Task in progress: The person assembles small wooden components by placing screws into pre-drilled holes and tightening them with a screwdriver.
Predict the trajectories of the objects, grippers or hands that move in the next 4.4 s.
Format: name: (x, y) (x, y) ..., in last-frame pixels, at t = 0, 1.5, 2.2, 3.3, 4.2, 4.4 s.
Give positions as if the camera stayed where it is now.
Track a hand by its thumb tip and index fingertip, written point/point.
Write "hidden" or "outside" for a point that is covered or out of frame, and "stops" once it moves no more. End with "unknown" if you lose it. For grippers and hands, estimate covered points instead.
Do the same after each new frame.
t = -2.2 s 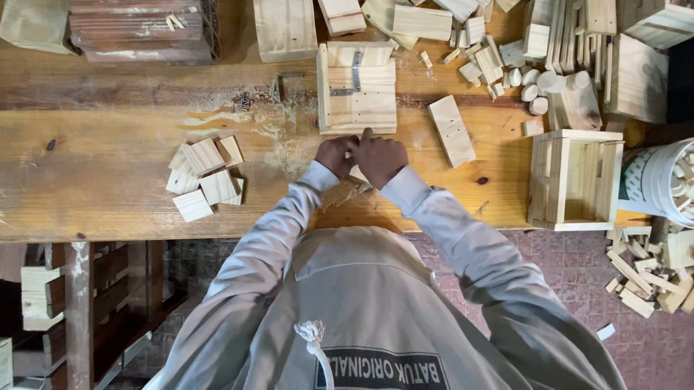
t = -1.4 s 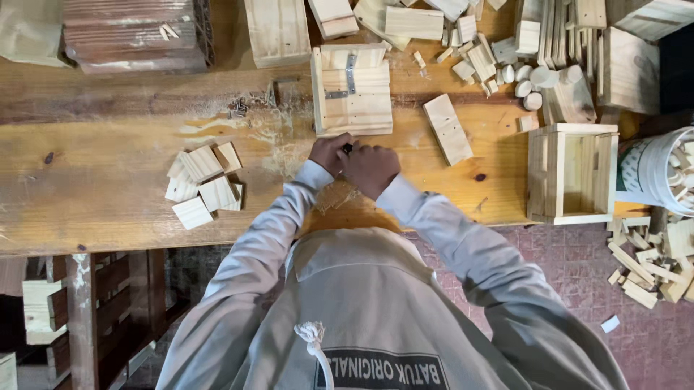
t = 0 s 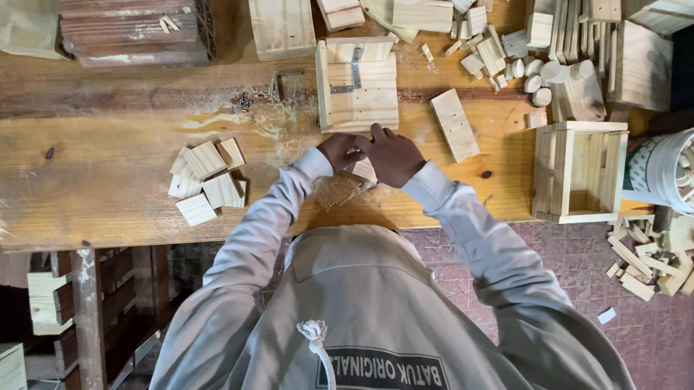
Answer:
small rectangular wooden block: (361, 167) (359, 168) (362, 171) (347, 154) stops
left hand: (367, 159)/(367, 149) (361, 153)/(358, 145) (372, 162)/(362, 155) (359, 164)/(355, 160) stops
right hand: (374, 159)/(365, 145) (353, 150)/(365, 135) (362, 144)/(372, 143) (354, 160)/(363, 157) (359, 165)/(368, 141) (349, 173)/(346, 151)

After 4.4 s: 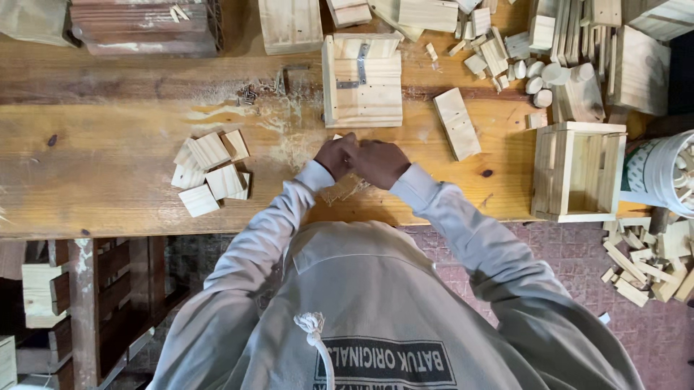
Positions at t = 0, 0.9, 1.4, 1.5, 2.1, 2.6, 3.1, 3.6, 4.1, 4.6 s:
small rectangular wooden block: (350, 149) (359, 162) (359, 160) (355, 151) (354, 153) (350, 148) (363, 166) (357, 157) (362, 167) (363, 164)
right hand: (351, 165)/(349, 144) (361, 159)/(356, 146) (357, 153)/(364, 139) (360, 150)/(376, 147) (363, 161)/(358, 143) (360, 151)/(371, 154) (360, 146)/(375, 143) (359, 153)/(375, 147) (365, 161)/(358, 145) (363, 140)/(375, 140)

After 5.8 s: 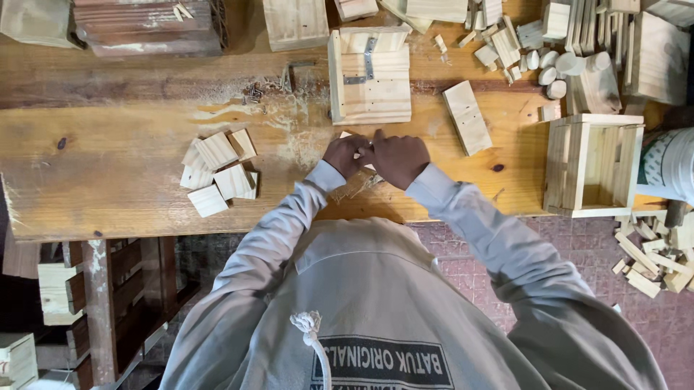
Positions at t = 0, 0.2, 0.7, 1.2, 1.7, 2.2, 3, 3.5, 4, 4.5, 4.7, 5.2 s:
right hand: (369, 151)/(379, 130) (369, 158)/(369, 143) (378, 163)/(367, 152) (369, 151)/(368, 142) (376, 157)/(363, 144) (365, 149)/(372, 146) (368, 147)/(384, 138) (372, 157)/(362, 142) (371, 156)/(366, 139) (362, 153)/(367, 133) (365, 146)/(373, 142) (356, 152)/(362, 137)

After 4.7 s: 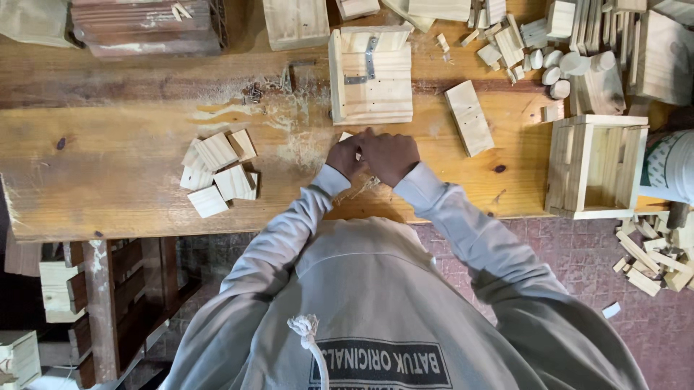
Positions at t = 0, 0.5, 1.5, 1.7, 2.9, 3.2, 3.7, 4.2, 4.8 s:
black and yellow screwdriver: hidden hidden hidden hidden (371, 145) (409, 134) (409, 139) (393, 147) (384, 150)
left hand: (372, 156)/(367, 153) (369, 155)/(365, 149) (369, 159)/(372, 155) (367, 155)/(366, 152) (371, 165)/(369, 142) (362, 166)/(360, 160) (362, 158)/(359, 151) (360, 159)/(363, 146) (366, 155)/(363, 148)
right hand: (366, 148)/(375, 144) (358, 154)/(363, 140) (370, 160)/(369, 143) (366, 151)/(373, 142) (375, 151)/(372, 135) (411, 127)/(415, 123) (395, 131)/(403, 127) (379, 151)/(381, 137) (373, 149)/(375, 143)

